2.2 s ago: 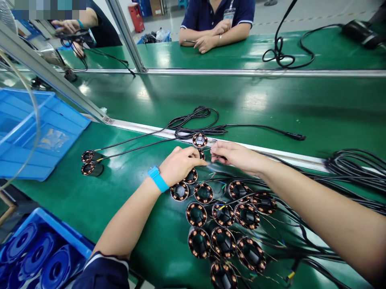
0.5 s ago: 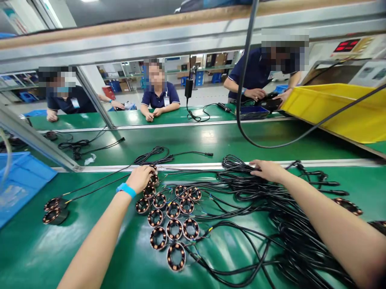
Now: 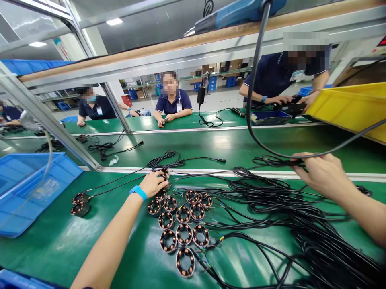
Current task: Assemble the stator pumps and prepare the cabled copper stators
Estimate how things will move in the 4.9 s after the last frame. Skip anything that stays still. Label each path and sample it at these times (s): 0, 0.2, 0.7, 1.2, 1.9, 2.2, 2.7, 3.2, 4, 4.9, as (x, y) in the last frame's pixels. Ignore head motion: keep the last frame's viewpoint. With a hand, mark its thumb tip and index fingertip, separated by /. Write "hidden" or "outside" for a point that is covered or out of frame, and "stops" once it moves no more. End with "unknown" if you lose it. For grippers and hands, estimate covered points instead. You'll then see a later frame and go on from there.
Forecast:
copper stator with black cable: (163, 173) (163, 173) (157, 174) (73, 224) (85, 242) (85, 242) (85, 242) (85, 242) hidden hidden
cluster of copper stators: (181, 217) (181, 217) (181, 217) (181, 217) (181, 217) (183, 222) (186, 213) (192, 210) (199, 202) (199, 202)
bundle of black power cables: (283, 205) (283, 205) (283, 205) (283, 205) (283, 205) (280, 202) (293, 167) (317, 200) (369, 270) (316, 247)
left hand: (167, 183)/(166, 184) (167, 181)/(166, 183) (160, 178)/(165, 173) (87, 219)/(90, 211) (165, 208)/(161, 191) (170, 206)/(164, 189) (179, 195)/(176, 180) (214, 252)/(205, 206) outside outside/(354, 220)
right hand: (294, 165)/(292, 160) (295, 189)/(299, 186) (261, 155)/(262, 154) (191, 154)/(185, 150) (283, 212)/(261, 171) (281, 205)/(257, 181) (297, 173)/(285, 154) unknown

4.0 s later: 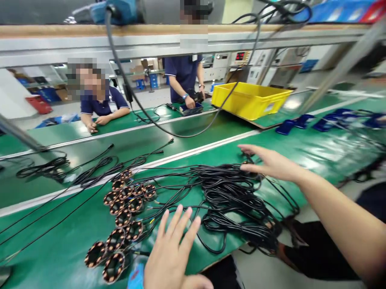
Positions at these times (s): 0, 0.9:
bundle of black power cables: (229, 193) (221, 191)
left hand: (208, 280)/(199, 217) (243, 175)/(229, 167)
right hand: (245, 170)/(241, 151) (262, 154)/(269, 150)

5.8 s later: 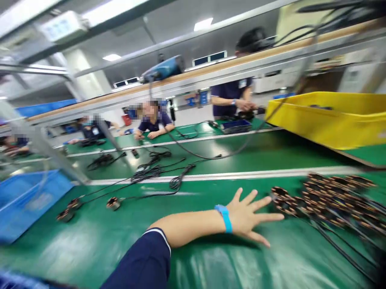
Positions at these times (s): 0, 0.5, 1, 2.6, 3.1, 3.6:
copper stator with black cable: (113, 204) (106, 207) (49, 230) (125, 237) stops
copper stator with black cable: hidden (142, 165) (142, 165) (142, 165) (163, 165) (159, 150)
left hand: (271, 244)/(280, 212) (121, 207)/(122, 200) (73, 230)/(67, 216) (126, 204)/(127, 194) (127, 205)/(125, 198) unknown

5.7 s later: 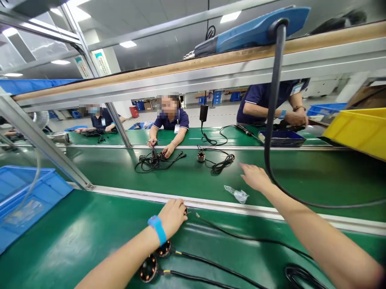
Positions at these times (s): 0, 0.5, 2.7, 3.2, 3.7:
copper stator with black cable: (183, 211) (172, 230) (175, 239) (175, 239) hidden
copper stator with black cable: (201, 157) (207, 159) (178, 209) (176, 226) (177, 225)
bunch of stators with coiled black cables: (154, 160) (154, 160) (154, 160) (154, 160) (181, 167)
left hand: (186, 216)/(185, 210) (177, 239)/(174, 228) (183, 214)/(179, 214) (179, 217)/(177, 220) (171, 209)/(172, 204)

